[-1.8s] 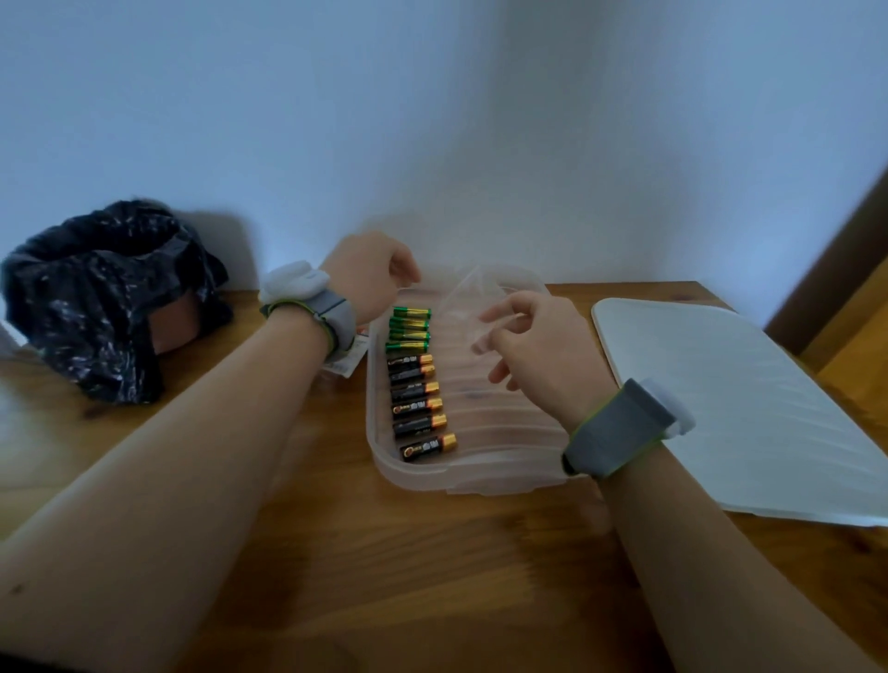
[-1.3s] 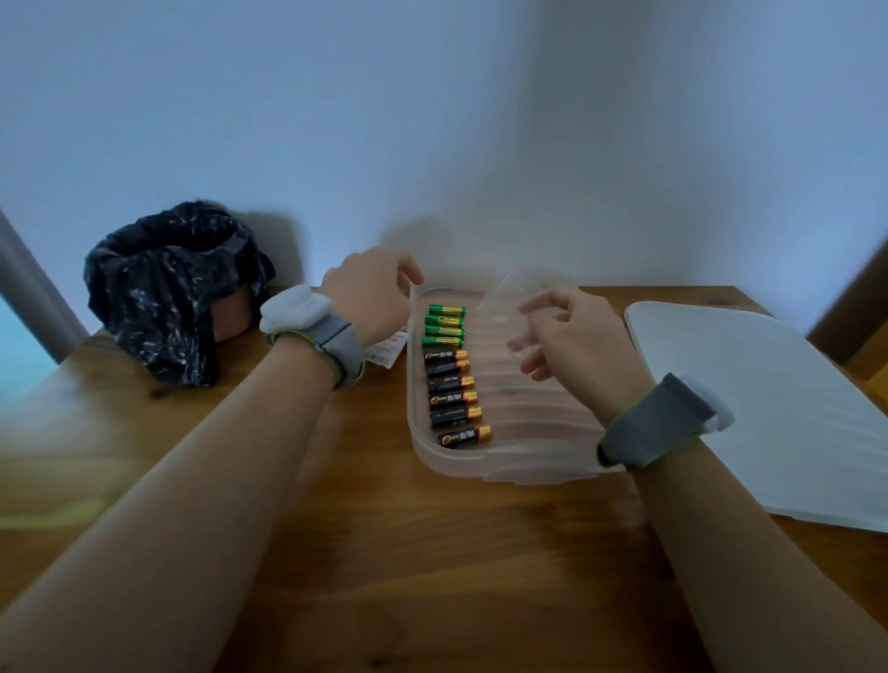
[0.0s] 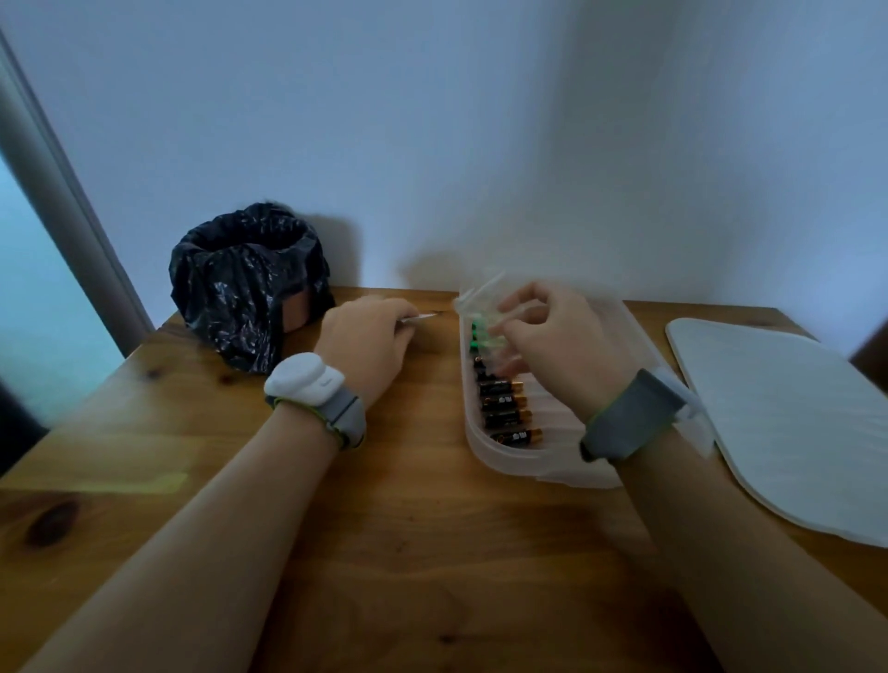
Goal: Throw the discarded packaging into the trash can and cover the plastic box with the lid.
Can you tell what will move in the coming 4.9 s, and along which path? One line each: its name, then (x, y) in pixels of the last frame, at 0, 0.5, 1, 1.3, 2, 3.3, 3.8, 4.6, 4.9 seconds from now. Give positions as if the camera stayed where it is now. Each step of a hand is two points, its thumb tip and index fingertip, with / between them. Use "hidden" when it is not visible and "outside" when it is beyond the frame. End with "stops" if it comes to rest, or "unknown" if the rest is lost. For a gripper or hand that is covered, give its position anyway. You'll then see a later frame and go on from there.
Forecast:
small clear plastic bag: (486, 312) (450, 278) (456, 259) (443, 262) (338, 239) (268, 215) (263, 218) (235, 243) (228, 240)
red and yellow battery packaging card: (416, 318) (404, 273) (430, 264) (438, 267) (322, 232) hidden (254, 225) (247, 222) (256, 226)
left hand: (413, 316)/(419, 309) (367, 264)/(377, 267) (389, 273)/(406, 250) (434, 267)/(409, 245) (303, 238)/(275, 197) (237, 279)/(253, 266) (250, 284)/(267, 275) (259, 288)/(273, 283) (263, 287)/(283, 280)
right hand: (503, 327)/(497, 314) (457, 284)/(463, 293) (453, 260)/(465, 277) (433, 260)/(467, 265) (309, 256)/(342, 201) (231, 237)/(247, 190) (260, 201)/(251, 203) (244, 231)/(245, 246) (287, 236)/(256, 235)

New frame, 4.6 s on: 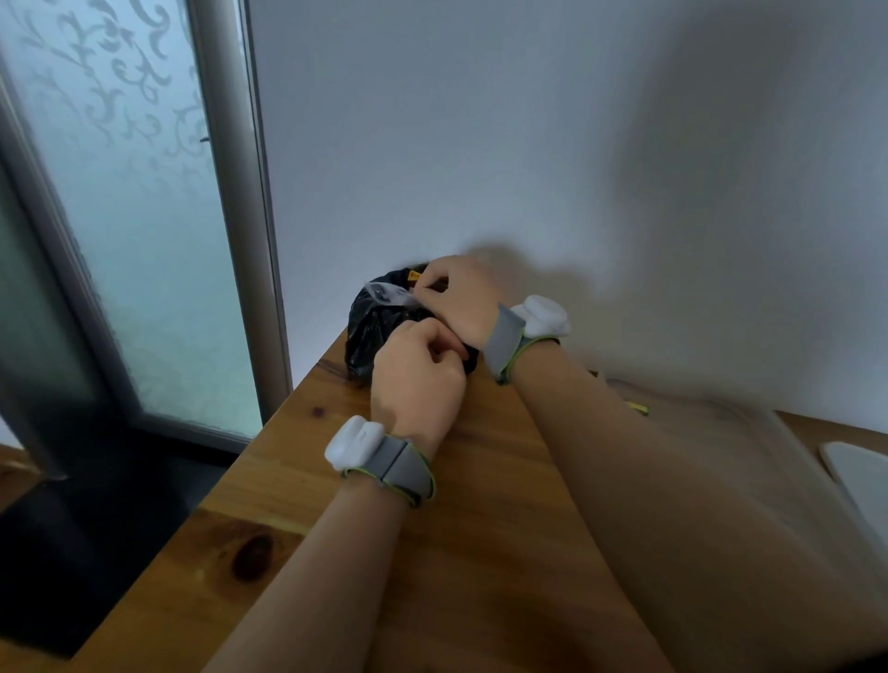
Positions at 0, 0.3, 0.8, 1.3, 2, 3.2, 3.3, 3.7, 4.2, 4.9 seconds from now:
red and yellow battery packaging card: (418, 282) (427, 287) (435, 291) stops
white plastic lid: (860, 486) (860, 486) (860, 486) (860, 486) (860, 486) outside outside outside outside (839, 516)
left hand: (447, 356)/(464, 355) (451, 356)/(473, 354) (528, 396)/(556, 388) (670, 440)/(687, 432) outside outside outside outside outside/(820, 417) (702, 460)/(681, 433)
right hand: (424, 294)/(422, 307) (465, 305)/(438, 301) (559, 360)/(546, 339) (692, 421)/(681, 398) outside outside outside outside outside (778, 469)/(773, 448)

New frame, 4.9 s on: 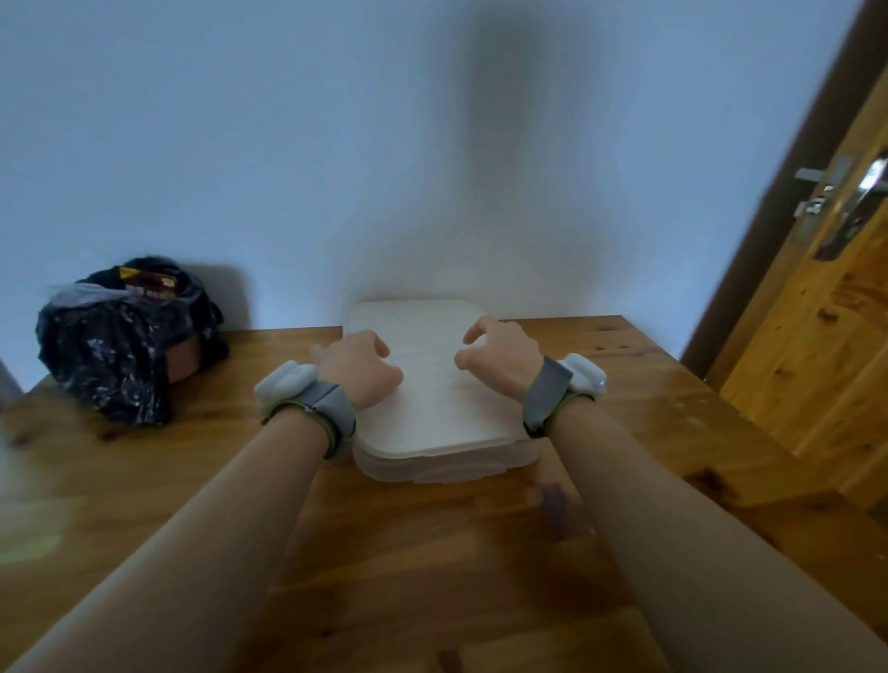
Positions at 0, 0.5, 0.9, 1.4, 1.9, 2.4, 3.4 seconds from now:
left hand: (394, 367)/(388, 352) (400, 376)/(380, 353) (399, 379)/(363, 363) (409, 372)/(364, 350) (417, 358)/(383, 326) (419, 360)/(385, 324) (400, 352)/(379, 334)
right hand: (456, 357)/(463, 344) (458, 365)/(470, 351) (459, 372)/(467, 354) (461, 374)/(466, 361) (440, 354)/(462, 336) (398, 333)/(410, 308) (415, 338)/(426, 326)

